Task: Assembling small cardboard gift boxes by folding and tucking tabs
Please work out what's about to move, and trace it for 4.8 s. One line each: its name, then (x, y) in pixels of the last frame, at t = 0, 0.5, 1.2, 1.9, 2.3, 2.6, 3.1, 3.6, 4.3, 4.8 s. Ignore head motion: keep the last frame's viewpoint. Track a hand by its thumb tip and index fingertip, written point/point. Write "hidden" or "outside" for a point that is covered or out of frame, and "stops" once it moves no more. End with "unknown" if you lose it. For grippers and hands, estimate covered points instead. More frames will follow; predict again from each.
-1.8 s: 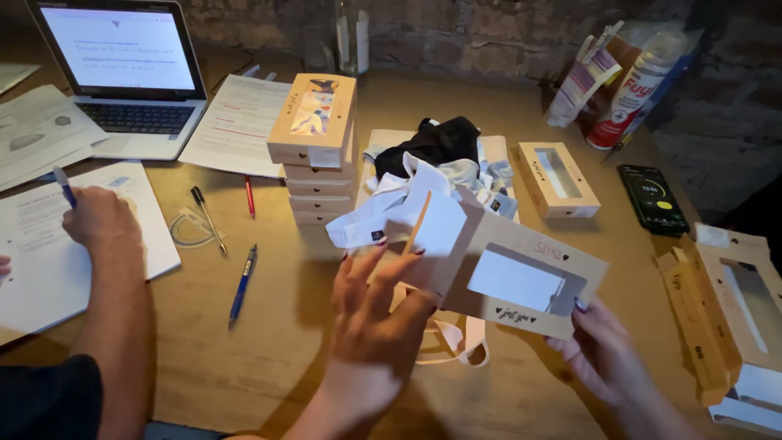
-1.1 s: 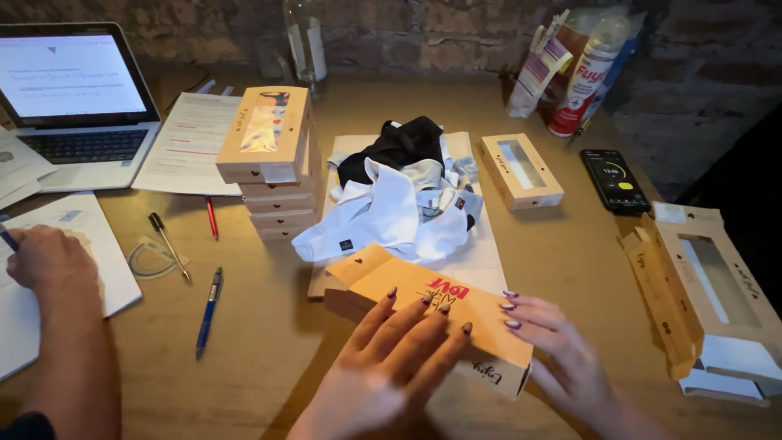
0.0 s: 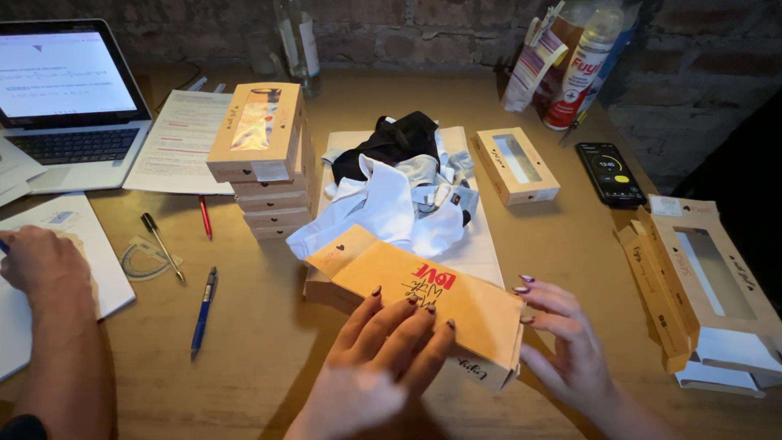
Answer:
kraft cardboard window gift box: (419, 304) (422, 305) (405, 299) (397, 292) (410, 301) (425, 317) (409, 300) (425, 309) (415, 303) (409, 303)
left hand: (436, 340)/(446, 329) (433, 336)/(444, 331) (410, 328)/(428, 312) (425, 326)/(432, 316) (425, 335)/(438, 318) (453, 350)/(461, 340) (437, 341)/(444, 321) (440, 362)/(462, 344) (451, 345)/(456, 334) (447, 341)/(455, 323)
right hand: (511, 347)/(529, 321) (512, 352)/(539, 335) (524, 344)/(529, 332) (526, 334)/(511, 324) (521, 346)/(521, 330) (529, 358)/(534, 354) (525, 353)/(525, 327) (533, 319)/(538, 326) (527, 338)/(511, 334) (522, 355)/(505, 360)

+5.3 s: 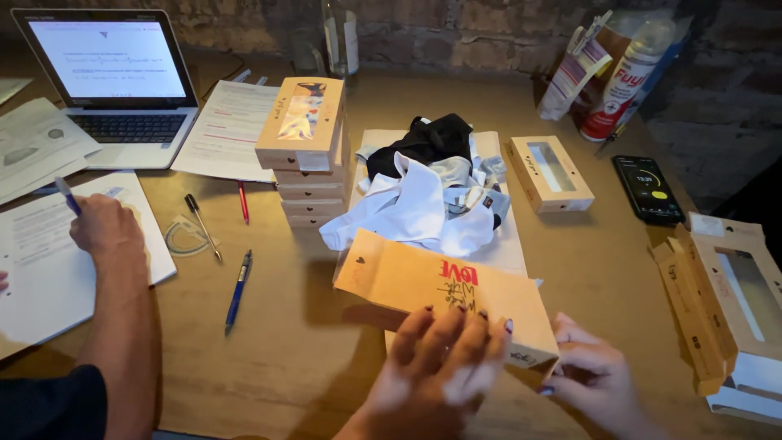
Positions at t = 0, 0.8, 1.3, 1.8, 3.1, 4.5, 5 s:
kraft cardboard window gift box: (446, 299) (442, 288) (468, 298) (449, 283) (505, 280) (583, 269) (497, 345)
left hand: (491, 366)/(502, 325) (486, 336)/(494, 322) (499, 355)/(514, 351) (483, 349)/(502, 336) (473, 342)/(461, 298) (479, 345)/(477, 318) (467, 352)/(468, 309)
right hand: (534, 383)/(532, 376) (571, 346)/(564, 342) (612, 332)/(576, 281) (619, 396)/(584, 298) (549, 329)/(528, 309) (609, 314)/(612, 279) (551, 365)/(583, 271)

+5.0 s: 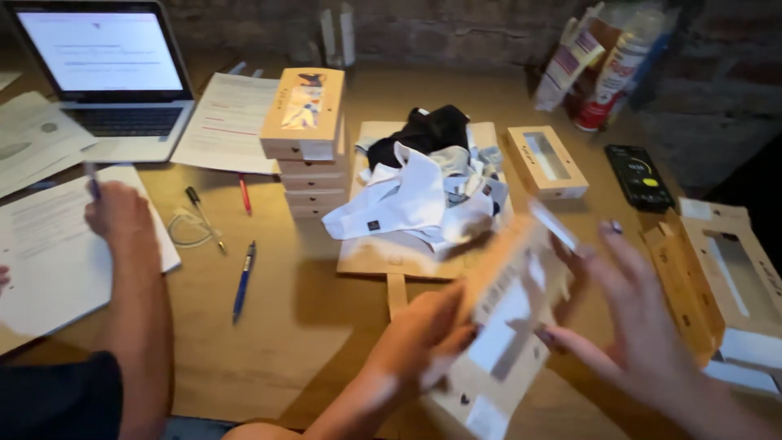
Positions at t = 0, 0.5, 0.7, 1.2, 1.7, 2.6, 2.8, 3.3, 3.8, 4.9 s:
kraft cardboard window gift box: (507, 315) (526, 382) (571, 324) outside (778, 250) (698, 223) stops
kraft cardboard window gift box: (546, 160) (546, 160) (546, 160) (546, 160) (546, 160) (546, 160) (546, 160) (540, 159) (559, 133) (500, 271)
left hand: (473, 330)/(473, 290) (508, 372)/(510, 336) (491, 324)/(473, 281) (463, 309)/(455, 283) (448, 302)/(445, 277) (461, 311)/(459, 299) (453, 319)/(463, 317) (434, 355)/(440, 349) (434, 290)/(430, 269) (421, 275)/(420, 250)
right hand: (553, 340)/(584, 248) (572, 384)/(538, 327) (616, 264)/(602, 309) outside outside (663, 215)/(691, 176) (533, 205)/(567, 171) (531, 193)/(577, 173) (569, 214)/(628, 161) (570, 287)/(572, 234)

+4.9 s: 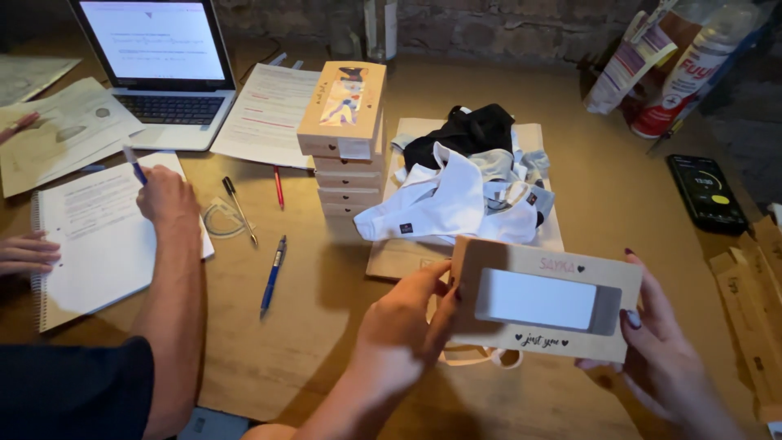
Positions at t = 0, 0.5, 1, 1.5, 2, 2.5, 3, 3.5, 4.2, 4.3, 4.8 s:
kraft cardboard window gift box: (545, 299) (573, 303) (570, 308) (570, 331) (561, 324) (565, 359) (552, 366) (575, 314) (547, 353) (548, 353) (596, 293)
left hand: (454, 295)/(454, 265) (470, 307)/(468, 259) (453, 309)/(454, 267) (481, 312)/(462, 338) (458, 296)/(436, 304) (513, 371)/(473, 339) (507, 347)/(492, 366) (474, 306)/(473, 298) (461, 317)/(479, 310) (467, 312)/(479, 313) (514, 356)/(497, 316)
right hand: (622, 320)/(628, 259) (644, 315)/(623, 282) (635, 298)/(610, 294) (636, 295)/(600, 292) (637, 285)/(604, 299) (639, 294)/(599, 310) (620, 304)/(591, 309) (649, 289)/(623, 287) (637, 300)/(610, 294) (637, 298)/(608, 299) (680, 283)/(639, 279)

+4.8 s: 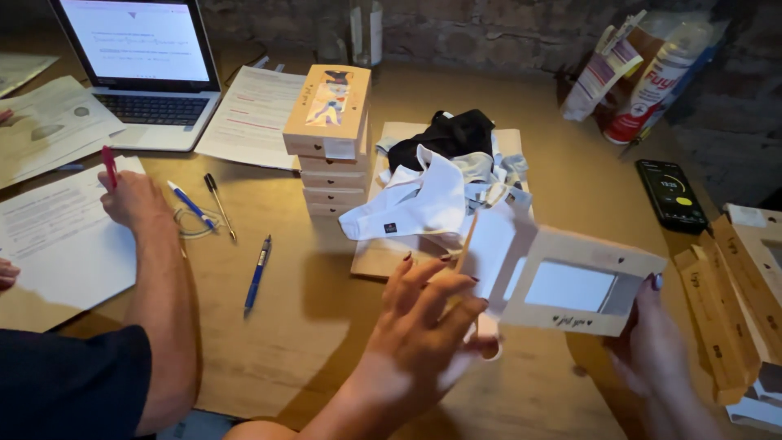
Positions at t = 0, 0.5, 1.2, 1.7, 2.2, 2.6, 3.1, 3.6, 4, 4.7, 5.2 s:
kraft cardboard window gift box: (568, 279) (556, 274) (536, 267) (475, 309) (474, 307) (477, 308) (476, 300) (468, 292) (468, 291) (504, 340) (481, 309)
left hand: (495, 343)/(479, 305) (446, 323)/(483, 311) (432, 290)/(431, 274) (484, 327)/(500, 313) (485, 323)/(495, 315) (490, 326)/(498, 320) (492, 335)/(506, 325) (474, 317)/(491, 307) (474, 317)/(491, 301) (501, 353)/(525, 342) (496, 335)/(505, 322)
right hand: (649, 277)/(613, 274) (629, 279)/(590, 285) (597, 331)/(616, 293) (570, 368)/(594, 335) (567, 359)/(587, 332) (565, 362)/(584, 339) (558, 367)/(580, 349) (583, 364)/(595, 368) (587, 368)/(586, 360) (578, 393)/(614, 332) (589, 369)/(593, 337)

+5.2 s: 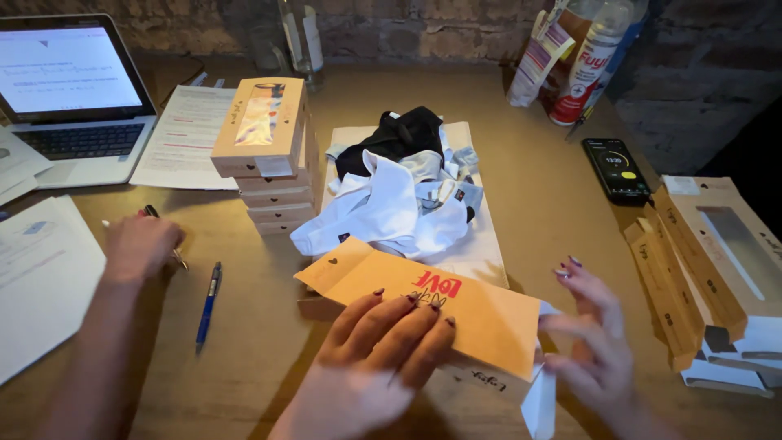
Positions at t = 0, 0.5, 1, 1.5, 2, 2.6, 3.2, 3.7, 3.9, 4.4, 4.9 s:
kraft cardboard window gift box: (428, 313) (437, 318) (406, 304) (414, 309) (411, 302) (405, 299) (452, 281) (501, 253) (461, 269) (452, 291) (455, 289)
left hand: (437, 341)/(444, 326) (446, 343)/(455, 333) (421, 332)/(438, 295) (436, 331)/(449, 304) (447, 334)/(456, 312) (440, 331)/(449, 306) (477, 371)/(505, 360) (452, 350)/(415, 276) (441, 341)/(438, 314) (440, 342)/(428, 328) (441, 338)/(407, 282)
right hand: (541, 357)/(541, 325) (545, 323)/(529, 322) (549, 328)/(562, 307) (546, 344)/(545, 331) (538, 330)/(518, 325) (544, 336)/(534, 325) (543, 319)/(544, 329) (567, 293)/(537, 291) (551, 304)/(512, 304) (515, 351)/(494, 312) (516, 324)/(492, 304)

